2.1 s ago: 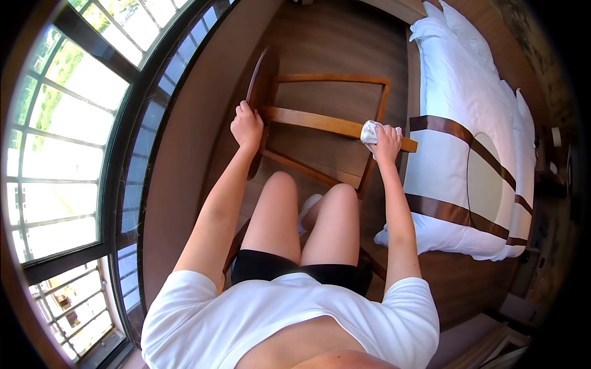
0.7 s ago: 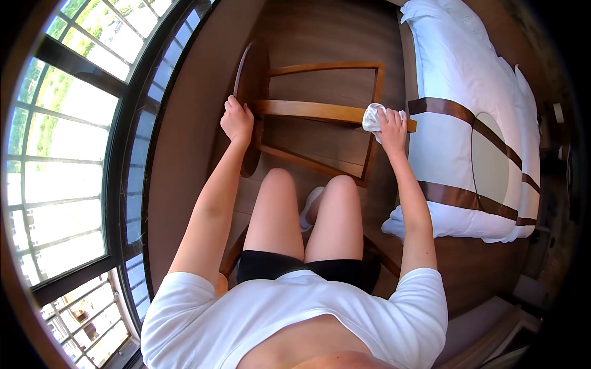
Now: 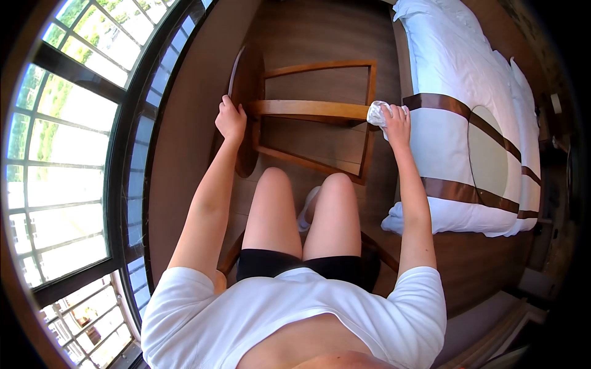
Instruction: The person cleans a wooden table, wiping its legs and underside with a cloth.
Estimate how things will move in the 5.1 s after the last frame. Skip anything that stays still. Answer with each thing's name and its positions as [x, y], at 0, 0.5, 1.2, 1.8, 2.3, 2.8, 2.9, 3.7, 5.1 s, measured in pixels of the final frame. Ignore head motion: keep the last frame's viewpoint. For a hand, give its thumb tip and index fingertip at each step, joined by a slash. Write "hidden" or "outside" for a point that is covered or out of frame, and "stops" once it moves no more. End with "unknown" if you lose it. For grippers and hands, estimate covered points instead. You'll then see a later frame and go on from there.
round wooden table: [300, 113] [301, 112] [301, 103] [299, 95] [299, 90] [298, 89] [299, 86] [299, 91] [312, 123]
white cleaning cloth: [379, 114] [379, 110] [348, 132] [335, 157] [335, 154] [335, 151] [336, 146] [336, 152] [360, 158]
left hand: [240, 105]/[227, 100] [242, 132]/[230, 133] [241, 117]/[230, 118] [240, 104]/[230, 106] [240, 91]/[230, 95] [241, 98]/[232, 102] [243, 90]/[233, 92] [242, 110]/[235, 108] [260, 109]/[252, 103]
right hand: [385, 123]/[384, 107] [386, 116]/[384, 103] [356, 130]/[352, 121] [340, 157]/[335, 151] [336, 160]/[336, 145] [340, 153]/[338, 144] [340, 148]/[339, 139] [341, 155]/[339, 145] [359, 162]/[359, 150]

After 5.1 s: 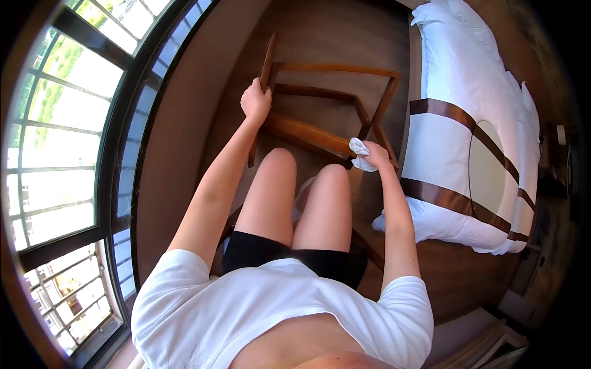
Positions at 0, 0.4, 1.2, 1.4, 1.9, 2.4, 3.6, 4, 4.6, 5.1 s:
round wooden table: [318, 111] [318, 111] [316, 106] [315, 105] [316, 104] [318, 101] stops
white cleaning cloth: [361, 153] [352, 149] [293, 122] [288, 120] [315, 133] [287, 119] [298, 127] [289, 122] [347, 150] [318, 139]
right hand: [359, 156]/[360, 145] [348, 156]/[352, 140] [294, 123]/[292, 110] [289, 121]/[287, 109] [314, 142]/[312, 123] [287, 122]/[285, 111] [294, 135]/[298, 118] [290, 131]/[286, 112] [346, 155]/[353, 142] [317, 146]/[319, 127]

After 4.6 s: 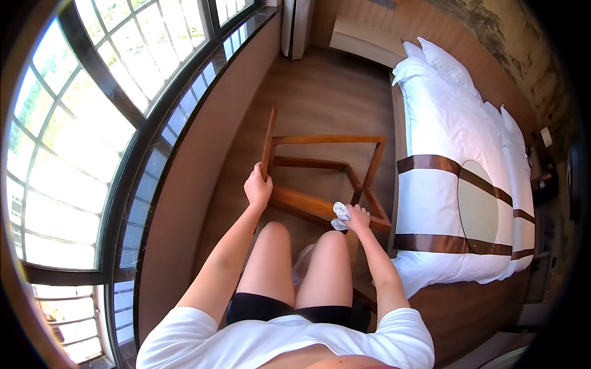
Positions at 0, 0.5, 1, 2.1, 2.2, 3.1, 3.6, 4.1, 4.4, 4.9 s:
white cleaning cloth: [342, 216] [314, 208] [288, 198] [345, 217] [327, 211] [317, 207] [354, 219] [308, 204] [283, 196] [326, 211]
right hand: [341, 220]/[347, 208] [314, 214]/[315, 197] [287, 205]/[290, 189] [343, 222]/[349, 208] [324, 216]/[330, 202] [314, 208]/[323, 199] [350, 222]/[360, 212] [306, 213]/[310, 196] [281, 202]/[283, 186] [329, 218]/[330, 201]

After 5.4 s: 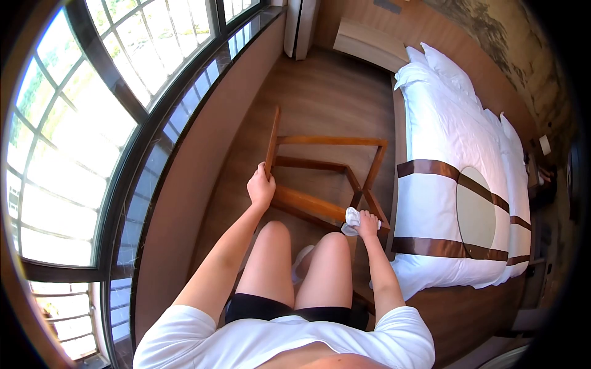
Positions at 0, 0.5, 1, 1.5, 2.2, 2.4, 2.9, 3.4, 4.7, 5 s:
white cleaning cloth: [353, 221] [289, 198] [294, 201] [357, 222] [313, 207] [291, 199] [327, 212] [360, 223] [313, 201] [358, 219]
right hand: [353, 225]/[361, 214] [289, 207]/[293, 193] [293, 208]/[298, 195] [355, 227]/[364, 218] [311, 214]/[317, 200] [290, 205]/[296, 192] [328, 214]/[331, 204] [358, 229]/[364, 216] [324, 216]/[318, 199] [361, 230]/[361, 214]

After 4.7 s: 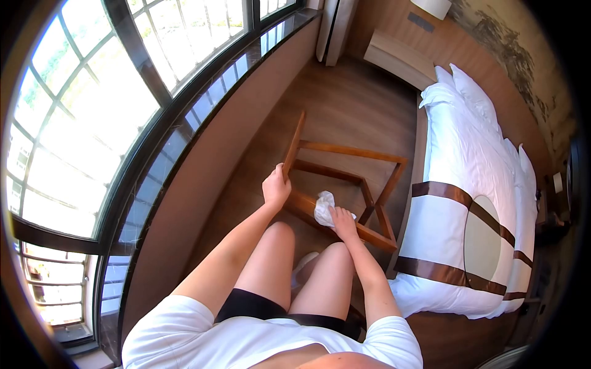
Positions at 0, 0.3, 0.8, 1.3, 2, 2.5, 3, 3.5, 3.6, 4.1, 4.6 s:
white cleaning cloth: [325, 208] [367, 233] [366, 233] [334, 220] [315, 210] [320, 213] [310, 198] [342, 224] [361, 234] [348, 224] [313, 205]
right hand: [334, 226]/[331, 207] [368, 245]/[371, 229] [367, 238]/[375, 225] [331, 228]/[336, 216] [315, 210]/[320, 203] [323, 214]/[326, 206] [290, 198]/[294, 188] [343, 227]/[348, 220] [362, 236]/[367, 229] [347, 233]/[351, 216] [316, 216]/[318, 199]

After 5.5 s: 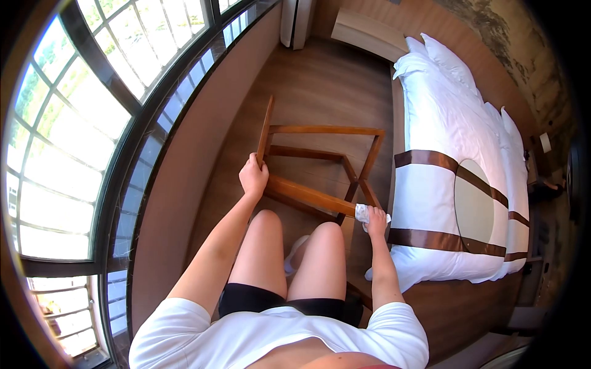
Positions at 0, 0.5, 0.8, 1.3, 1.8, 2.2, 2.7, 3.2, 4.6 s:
round wooden table: [312, 165] [312, 165] [312, 165] [312, 166] [310, 167] [308, 168] [302, 166] [301, 158] [299, 140]
white cleaning cloth: [365, 215] [348, 208] [330, 201] [359, 212] [366, 215] [366, 209] [377, 170] [345, 197] [327, 193]
left hand: [262, 162]/[257, 157] [262, 162]/[257, 157] [262, 162]/[256, 157] [262, 163]/[256, 156] [256, 200]/[249, 185] [251, 194]/[248, 178] [243, 169]/[241, 165] [249, 161]/[238, 149] [247, 154]/[238, 145]
right hand: [367, 221]/[368, 208] [350, 213]/[353, 203] [333, 208]/[334, 197] [360, 220]/[363, 206] [371, 218]/[374, 210] [374, 210]/[375, 205] [388, 171]/[387, 163] [356, 199]/[356, 193] [334, 197]/[332, 183]

